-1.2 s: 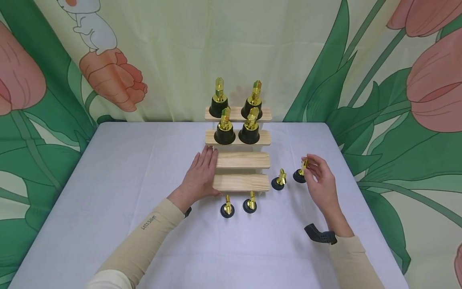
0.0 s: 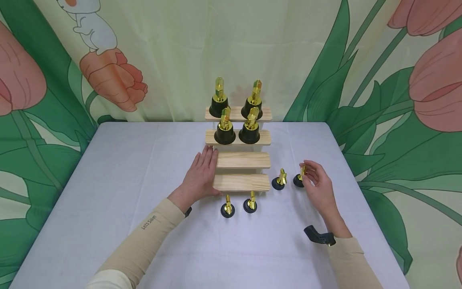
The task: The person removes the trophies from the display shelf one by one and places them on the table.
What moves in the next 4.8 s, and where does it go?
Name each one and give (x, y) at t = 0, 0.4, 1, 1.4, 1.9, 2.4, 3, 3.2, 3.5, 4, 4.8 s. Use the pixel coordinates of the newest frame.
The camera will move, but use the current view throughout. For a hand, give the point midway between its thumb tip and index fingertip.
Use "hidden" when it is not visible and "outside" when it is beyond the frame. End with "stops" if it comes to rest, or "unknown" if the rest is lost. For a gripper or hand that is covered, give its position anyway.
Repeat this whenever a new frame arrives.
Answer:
right hand: (307, 168) (306, 171) (305, 173) (306, 174) (307, 173) (310, 162) (302, 149) (297, 144) (293, 141) (285, 132) (270, 123)

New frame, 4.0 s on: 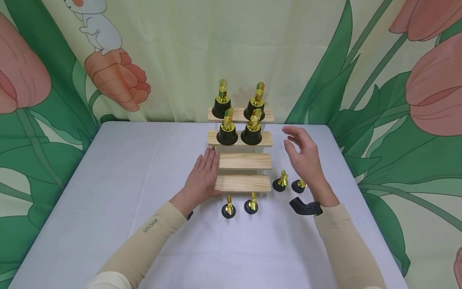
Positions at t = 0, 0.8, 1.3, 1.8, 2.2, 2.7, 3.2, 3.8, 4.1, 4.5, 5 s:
large gold trophy with black base: (253, 130) (253, 130) (253, 130) (251, 130) (252, 131) (253, 133) (259, 135) (266, 136) (271, 137) (277, 138) (282, 139)
right hand: (287, 133) (273, 124) (266, 119) (258, 117) (257, 116) (258, 116) (264, 117) (271, 118) (277, 120) (284, 121) (290, 122)

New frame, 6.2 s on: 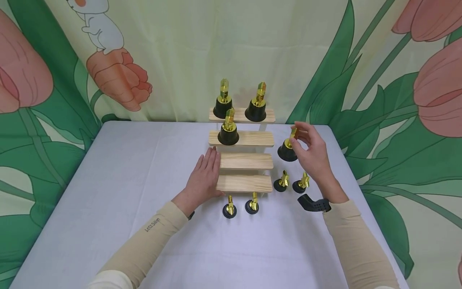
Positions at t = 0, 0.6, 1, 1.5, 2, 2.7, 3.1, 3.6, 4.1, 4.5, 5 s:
large gold trophy with black base: (289, 147) (289, 150) (285, 153) (283, 154) (281, 156) stops
right hand: (295, 131) (292, 135) (290, 138) (287, 141) (285, 144) (283, 148) (282, 149) (283, 150) (284, 149) (289, 145) (294, 139)

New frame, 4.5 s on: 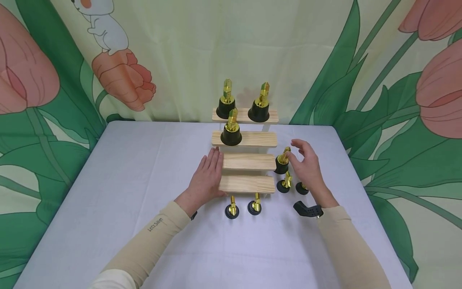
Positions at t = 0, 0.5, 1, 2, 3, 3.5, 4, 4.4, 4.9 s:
right hand: (292, 146) (297, 139) (293, 134) (268, 130) (243, 121) (236, 117) stops

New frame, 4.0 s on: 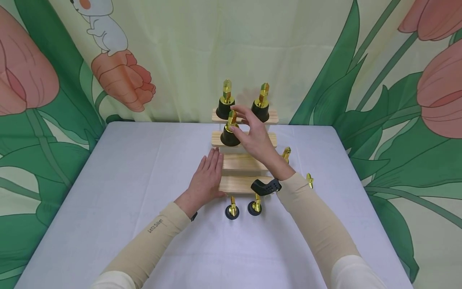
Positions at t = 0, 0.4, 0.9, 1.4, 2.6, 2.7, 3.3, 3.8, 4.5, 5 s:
large gold trophy with black base: (230, 132) (230, 133) (233, 134) (240, 134) (263, 134) (266, 134) (278, 134) (289, 134) (303, 137) (309, 142)
right hand: (232, 117) (232, 118) (234, 118) (242, 118) (269, 118) (272, 117) (287, 116) (298, 116) (313, 119) (320, 125)

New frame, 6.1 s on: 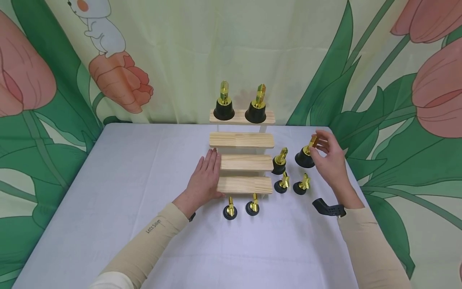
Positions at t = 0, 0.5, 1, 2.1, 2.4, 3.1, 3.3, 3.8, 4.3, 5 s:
large gold trophy with black base: (306, 154) (305, 159) (303, 161) (301, 165) stops
right hand: (316, 139) (314, 143) (312, 147) (311, 152) (311, 153) (311, 155) (312, 156) (312, 155) (314, 153) (312, 142)

